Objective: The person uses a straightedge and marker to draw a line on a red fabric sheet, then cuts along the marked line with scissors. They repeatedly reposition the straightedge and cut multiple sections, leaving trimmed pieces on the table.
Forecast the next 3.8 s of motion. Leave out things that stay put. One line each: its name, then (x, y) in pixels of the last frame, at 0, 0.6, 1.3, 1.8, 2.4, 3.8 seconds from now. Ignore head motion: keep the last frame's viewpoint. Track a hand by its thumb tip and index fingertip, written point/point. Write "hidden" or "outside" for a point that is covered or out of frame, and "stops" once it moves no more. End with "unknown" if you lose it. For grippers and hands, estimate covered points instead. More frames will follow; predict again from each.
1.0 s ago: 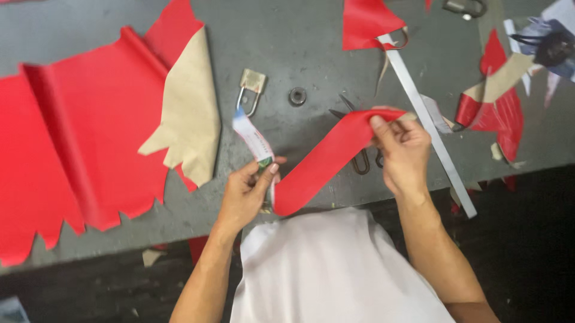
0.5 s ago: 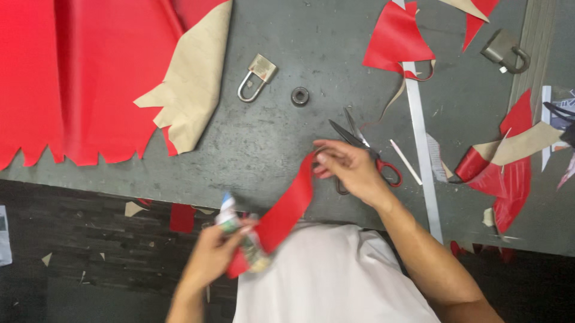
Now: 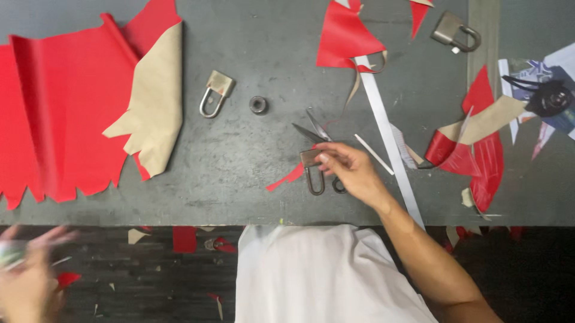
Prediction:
long printed paper template: (286, 219) (365, 175) (433, 92) stops
brass padlock with silver shackle: (217, 92) (217, 92) (217, 92) (262, 78) (307, 63) (294, 64)
small curved white paper template: (402, 148) (402, 148) (402, 148) (402, 148) (402, 148) (365, 170)
right hand: (323, 157)/(316, 147) (376, 146)/(365, 147) (314, 87)/(322, 62) (259, 99)/(250, 79) (309, 90)/(323, 67) (313, 170)/(311, 164)

